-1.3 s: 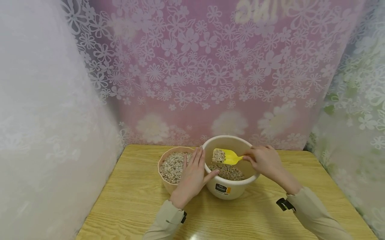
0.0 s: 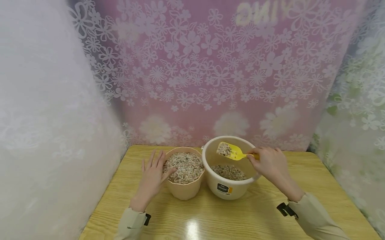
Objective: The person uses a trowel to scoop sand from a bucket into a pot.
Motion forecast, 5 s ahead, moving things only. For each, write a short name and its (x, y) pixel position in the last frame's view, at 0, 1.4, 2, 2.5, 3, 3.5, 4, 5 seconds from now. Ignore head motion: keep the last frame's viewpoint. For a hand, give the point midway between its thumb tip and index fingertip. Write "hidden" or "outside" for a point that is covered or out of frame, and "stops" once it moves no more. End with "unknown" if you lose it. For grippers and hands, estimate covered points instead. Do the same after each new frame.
yellow plastic trowel with blue-tipped handle: (236, 153) (188, 155) (198, 159) (200, 149) (231, 144) (239, 158) (240, 172) (229, 174)
left hand: (175, 160) (174, 164) (174, 164) (174, 163) (193, 159) (218, 160) (218, 162) unknown
right hand: (249, 156) (201, 153) (214, 146) (217, 149) (246, 143) (250, 147) (245, 160) (236, 169)

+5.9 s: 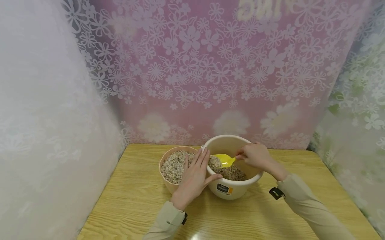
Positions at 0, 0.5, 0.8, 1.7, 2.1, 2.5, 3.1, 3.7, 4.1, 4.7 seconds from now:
yellow plastic trowel with blue-tipped handle: (227, 161) (233, 155) (236, 157) (237, 156) (222, 151) (201, 159) (193, 165) (196, 152) (198, 145) (234, 149)
left hand: (219, 162) (219, 162) (219, 162) (175, 162) unknown
right hand: (239, 158) (248, 156) (251, 158) (251, 158) (236, 154) (216, 156) (205, 160) (213, 143) (214, 142) (248, 148)

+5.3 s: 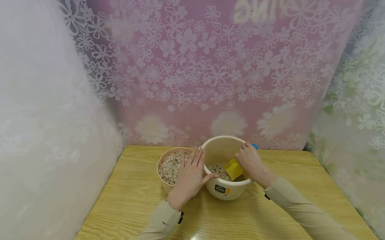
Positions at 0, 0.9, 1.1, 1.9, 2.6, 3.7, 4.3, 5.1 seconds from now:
yellow plastic trowel with blue-tipped handle: (236, 167) (228, 171) (228, 171) (226, 171) (222, 169) (234, 155) (235, 156) (233, 153)
left hand: (214, 162) (214, 162) (215, 162) (214, 162) (214, 162) (215, 161) (212, 160) (174, 165)
right hand: (248, 159) (240, 161) (239, 161) (236, 163) (231, 164) (247, 156) (248, 157) (246, 154)

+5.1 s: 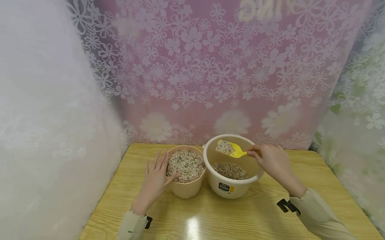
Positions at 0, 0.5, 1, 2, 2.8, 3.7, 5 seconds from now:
yellow plastic trowel with blue-tipped handle: (237, 151) (217, 145) (198, 156) (193, 152) (198, 139) (239, 154) (224, 167)
right hand: (250, 153) (230, 147) (209, 154) (210, 146) (214, 131) (254, 151) (236, 162)

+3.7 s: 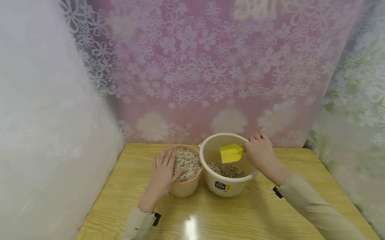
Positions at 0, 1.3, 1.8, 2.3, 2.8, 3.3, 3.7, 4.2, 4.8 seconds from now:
yellow plastic trowel with blue-tipped handle: (235, 153) (221, 165) (222, 161) (230, 151) (226, 143) (204, 145) (188, 158) (184, 153) (191, 154)
right hand: (249, 149) (232, 161) (234, 158) (244, 152) (242, 146) (219, 145) (200, 156) (198, 153) (205, 141)

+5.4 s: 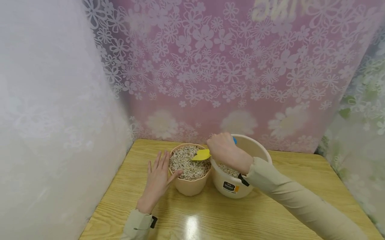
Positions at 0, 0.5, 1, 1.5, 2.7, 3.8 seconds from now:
yellow plastic trowel with blue-tipped handle: (204, 155) (208, 164) (198, 165) (201, 163) (232, 162) (232, 168)
right hand: (218, 146) (225, 159) (212, 166) (216, 164) (247, 164) (244, 165)

